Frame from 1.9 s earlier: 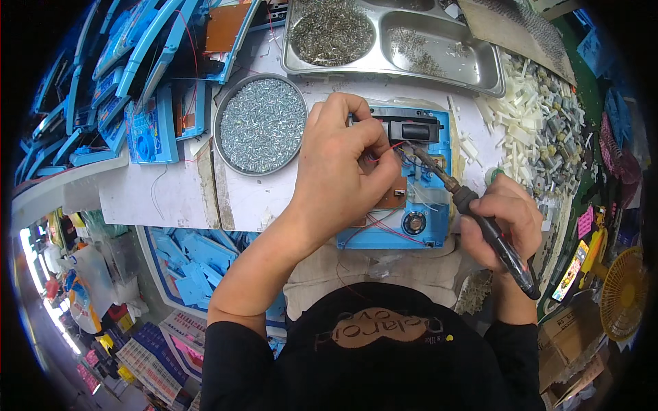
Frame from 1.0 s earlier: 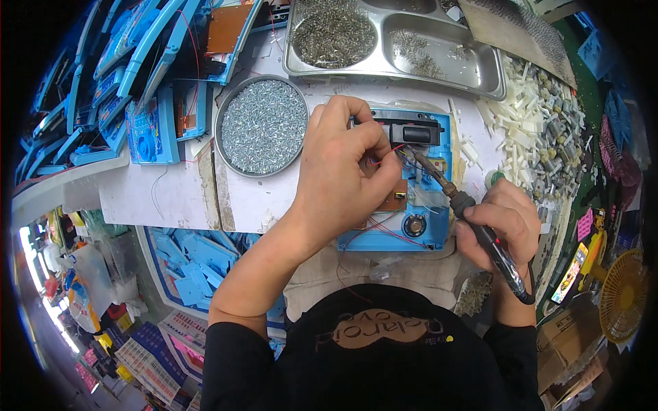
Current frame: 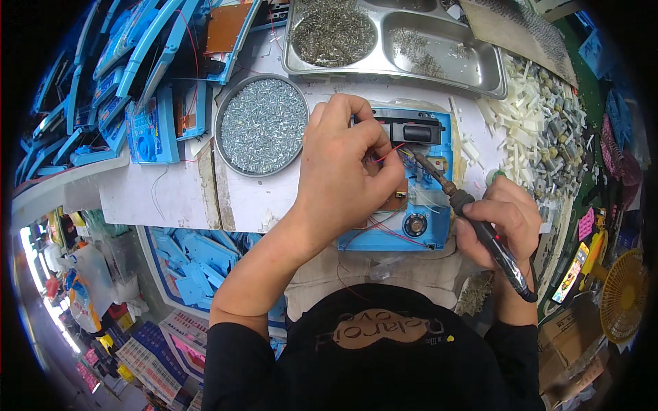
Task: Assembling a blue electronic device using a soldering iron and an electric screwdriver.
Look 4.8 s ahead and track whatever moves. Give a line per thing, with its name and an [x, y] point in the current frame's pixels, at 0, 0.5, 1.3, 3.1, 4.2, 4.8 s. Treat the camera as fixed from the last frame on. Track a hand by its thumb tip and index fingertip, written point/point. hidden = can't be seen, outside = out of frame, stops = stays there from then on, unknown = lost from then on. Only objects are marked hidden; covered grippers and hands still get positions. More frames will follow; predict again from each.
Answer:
black-handled soldering iron: [468, 208] [465, 205] [472, 209] [508, 217] [488, 248] [485, 246]
left hand: [388, 157]/[377, 153] [384, 156]/[375, 152] [384, 156]/[373, 150] [409, 204]/[426, 188] [398, 213]/[409, 207] [397, 213]/[410, 206]
right hand: [457, 213]/[469, 206] [455, 208]/[465, 201] [462, 215]/[475, 208] [495, 225]/[516, 215] [477, 257]/[487, 242] [472, 255]/[481, 240]

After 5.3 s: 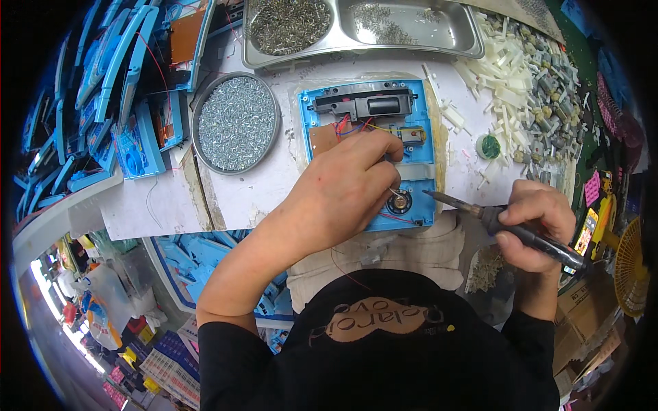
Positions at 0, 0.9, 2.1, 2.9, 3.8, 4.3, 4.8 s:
black-handled soldering iron: [501, 223] [509, 213] [493, 219] [520, 210] hidden hidden hidden
left hand: [380, 193]/[390, 182] [387, 184]/[402, 172] [381, 192]/[391, 183] [393, 213]/[404, 200] [364, 207]/[379, 180] [387, 212]/[404, 173] [393, 180]/[397, 143]
right hand: [493, 235]/[505, 216] [503, 226]/[516, 206] [484, 228]/[496, 212] [521, 223]/[532, 202] [616, 140]/[611, 126] [430, 186]/[436, 168] [413, 135]/[436, 133]

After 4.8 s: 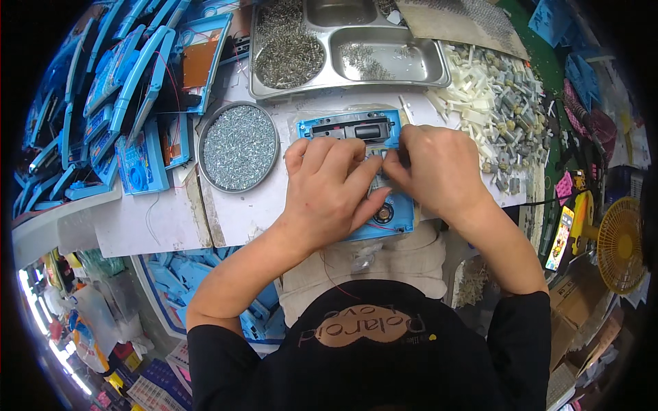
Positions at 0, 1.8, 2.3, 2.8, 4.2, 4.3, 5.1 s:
blue plastic back cover: hidden [578, 49] [516, 124] [494, 132] [355, 176] stops
left hand: [377, 195]/[379, 163] [371, 165]/[381, 141] [375, 216]/[373, 175] [345, 156]/[340, 149] [325, 213]/[304, 173] [324, 212]/[306, 174] [233, 157]/[230, 157]
right hand: [392, 157]/[411, 154] [616, 124]/[619, 108] [557, 185]/[553, 149] [539, 185]/[532, 153] [397, 224]/[391, 164] [397, 224]/[390, 163] [258, 130]/[260, 123]

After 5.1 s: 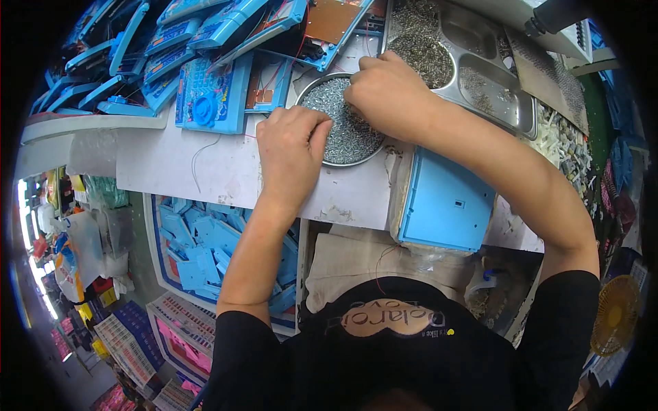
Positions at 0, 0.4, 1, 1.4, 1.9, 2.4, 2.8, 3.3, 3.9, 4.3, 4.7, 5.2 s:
left hand: [329, 126]/[325, 124] [319, 119]/[315, 113] [417, 142]/[412, 138] [425, 145]/[422, 146] [351, 125]/[349, 114] [338, 122]/[332, 123] [331, 117]/[322, 118] [397, 181]/[389, 178] unknown
right hand: [361, 109]/[363, 102] [483, 115]/[484, 109] [502, 145]/[502, 137] [493, 194]/[497, 186] [481, 202]/[483, 188] [370, 96]/[370, 94] [379, 94]/[381, 90] [477, 234]/[483, 226] [477, 230]/[481, 221] [476, 243]/[482, 233] [472, 267]/[478, 259] [513, 250]/[526, 221]

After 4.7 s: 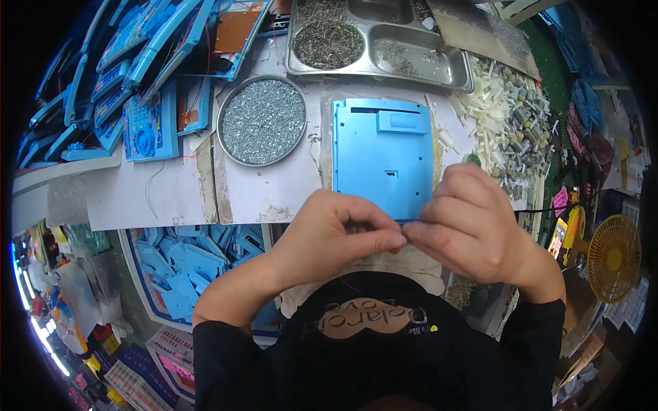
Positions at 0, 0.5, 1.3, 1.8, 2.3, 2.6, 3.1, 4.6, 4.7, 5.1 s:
gray electric screwdriver: hidden hidden [565, 218] [559, 236] [538, 262] [512, 287] [523, 236] [539, 78] [534, 76] [504, 56]
left hand: [392, 247]/[390, 238] [388, 279]/[390, 272] [385, 216]/[393, 208] [391, 225]/[395, 215] [377, 204]/[376, 200] [379, 204]/[378, 200] [381, 205]/[380, 200] stops
right hand: [416, 239]/[412, 229] [452, 210]/[458, 174] [584, 247]/[567, 192] [551, 291]/[542, 230] [479, 270]/[491, 242] [446, 281]/[465, 262] [443, 239]/[467, 222] [485, 56]/[481, 48] [483, 56]/[479, 50] [457, 57]/[452, 60]

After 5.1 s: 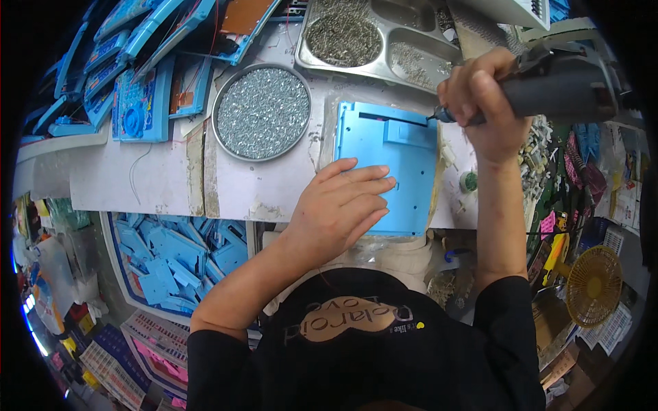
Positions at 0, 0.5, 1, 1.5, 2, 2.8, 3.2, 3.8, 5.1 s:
gray electric screwdriver: [535, 90] [492, 274] [517, 312] [555, 259] [535, 201] [450, 49] [454, 71] [490, 199] [453, 286]
left hand: [380, 213]/[381, 208] [367, 215]/[365, 208] [367, 250]/[369, 244] [363, 219]/[366, 217] [348, 204]/[350, 200] [363, 198]/[365, 192] [362, 198]/[361, 193] [350, 199]/[349, 191] [338, 221]/[334, 212]
right hand: [488, 80]/[480, 81] [426, 300]/[430, 262] [471, 357]/[472, 311] [553, 337]/[554, 268] [561, 294]/[545, 212] [341, 54]/[365, 62] [337, 94]/[376, 96] [504, 276]/[465, 192] [435, 334]/[421, 246]

